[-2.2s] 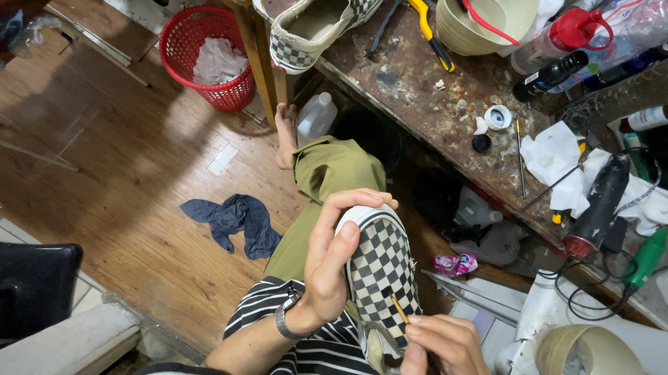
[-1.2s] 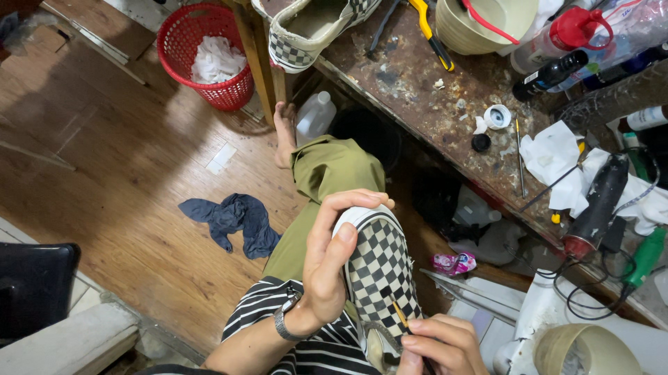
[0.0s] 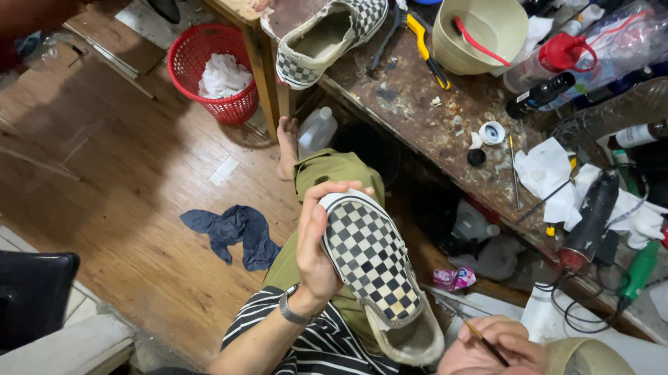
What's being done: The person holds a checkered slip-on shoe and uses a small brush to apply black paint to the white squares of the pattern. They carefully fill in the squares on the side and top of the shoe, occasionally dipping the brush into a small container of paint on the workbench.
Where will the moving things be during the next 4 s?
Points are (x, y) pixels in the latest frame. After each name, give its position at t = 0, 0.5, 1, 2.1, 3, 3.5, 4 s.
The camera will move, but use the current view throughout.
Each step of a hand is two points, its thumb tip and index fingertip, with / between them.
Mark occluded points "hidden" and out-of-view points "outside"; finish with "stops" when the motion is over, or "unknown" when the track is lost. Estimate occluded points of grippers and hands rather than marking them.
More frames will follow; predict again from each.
checkered slip-on shoe: (380, 275) (370, 259) (358, 267) (386, 270) (379, 279) (411, 281) (400, 293)
thin black paintbrush with gold ferrule: (484, 342) (490, 351) (515, 296) (530, 173) (492, 251) (460, 319) (422, 316)
left hand: (322, 214)/(346, 197) (308, 225)/(330, 201) (322, 211)/(349, 195) (351, 222)/(375, 211) (339, 216)/(366, 200) (375, 213)/(403, 192) (355, 239)/(386, 214)
right hand: outside/(501, 346) (556, 368)/(499, 343) (499, 287)/(507, 275) (506, 171)/(511, 170) (517, 259)/(530, 265) (459, 326)/(461, 324) (433, 335)/(432, 331)

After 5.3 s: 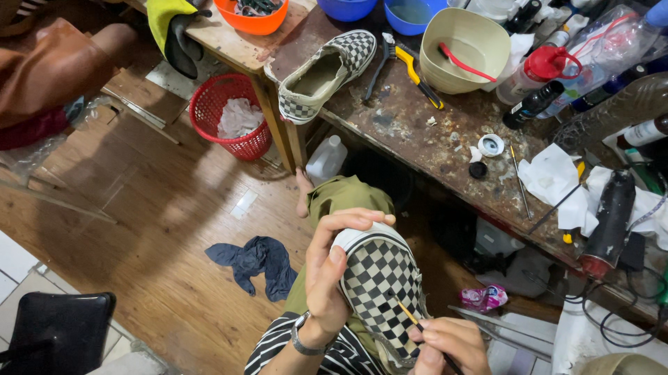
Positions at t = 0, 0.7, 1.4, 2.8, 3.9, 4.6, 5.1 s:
thin black paintbrush with gold ferrule: (427, 333) (421, 334) (424, 335) (414, 329) stops

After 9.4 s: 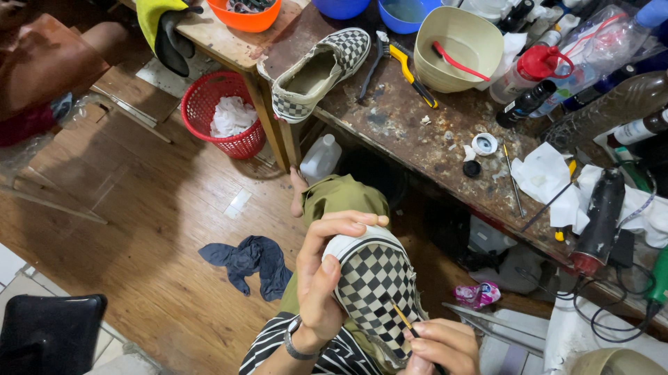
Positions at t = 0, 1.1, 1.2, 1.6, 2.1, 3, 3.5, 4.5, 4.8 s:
checkered slip-on shoe: (379, 300) (376, 300) (377, 300) (376, 299) (376, 301) (379, 315) stops
thin black paintbrush with gold ferrule: (413, 330) (455, 343) (455, 343) (452, 343) (493, 335) (483, 285) (483, 286) stops
left hand: (332, 266)/(363, 240) (338, 252)/(367, 231) (340, 252)/(368, 231) (338, 252)/(366, 231) (342, 248)/(371, 229) (371, 241)/(402, 239) stops
right hand: (423, 349)/(416, 353) (450, 336)/(426, 325) (448, 335)/(426, 325) (446, 337)/(425, 327) (492, 328)/(462, 331) (456, 293)/(431, 303) (455, 296)/(429, 306) stops

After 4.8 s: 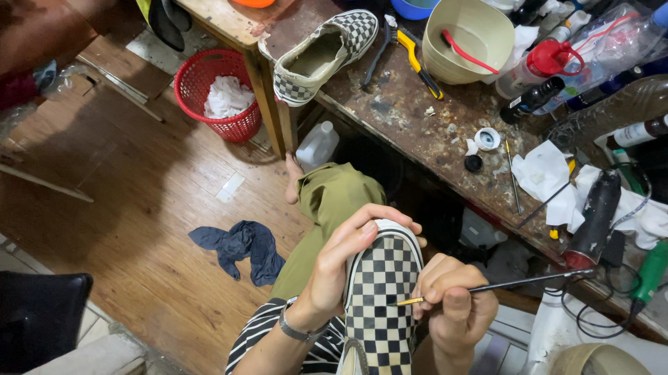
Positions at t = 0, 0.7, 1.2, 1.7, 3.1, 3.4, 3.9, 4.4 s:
thin black paintbrush with gold ferrule: (493, 286) (492, 286) (490, 285) (488, 284) (504, 300) stops
right hand: (458, 291)/(431, 303) (461, 294)/(432, 305) (458, 291)/(429, 302) (456, 290)/(428, 302) (473, 298)/(442, 306) (470, 297)/(439, 305) (464, 302)/(433, 309) (462, 299)/(434, 304)

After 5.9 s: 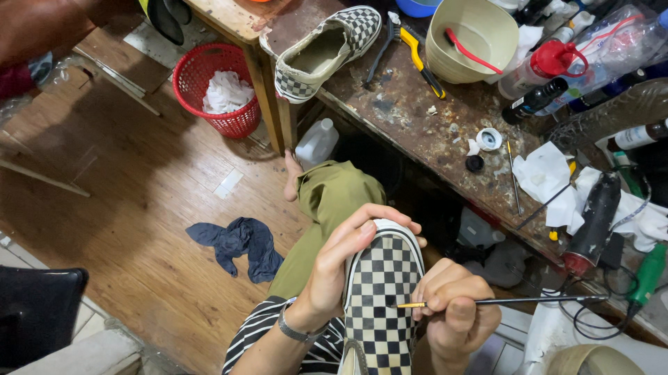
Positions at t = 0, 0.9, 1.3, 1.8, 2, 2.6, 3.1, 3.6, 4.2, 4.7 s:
checkered slip-on shoe: (381, 306) (381, 305) (384, 304) (387, 284) (387, 284) (389, 283) (388, 284) (388, 285) (390, 280) (374, 252)
thin black paintbrush with gold ferrule: (500, 301) (502, 298) (514, 301) (433, 317) (412, 317) (412, 318) (408, 315) (403, 315) (448, 303) (480, 294)
left hand: (377, 232)/(407, 231) (377, 230)/(408, 230) (375, 228)/(404, 227) (331, 246)/(360, 219) (333, 245)/(361, 221) (334, 247)/(362, 222) (332, 249)/(361, 223) (331, 250)/(361, 224) (324, 252)/(352, 223) (284, 251)/(294, 213)
right hand: (465, 304)/(434, 313) (466, 297)/(437, 305) (499, 302)/(464, 306) (438, 335)/(437, 310) (419, 331)/(416, 323) (417, 331)/(414, 325) (409, 325)/(406, 329) (406, 330)/(401, 335) (453, 352)/(455, 347) (480, 284)/(480, 271)

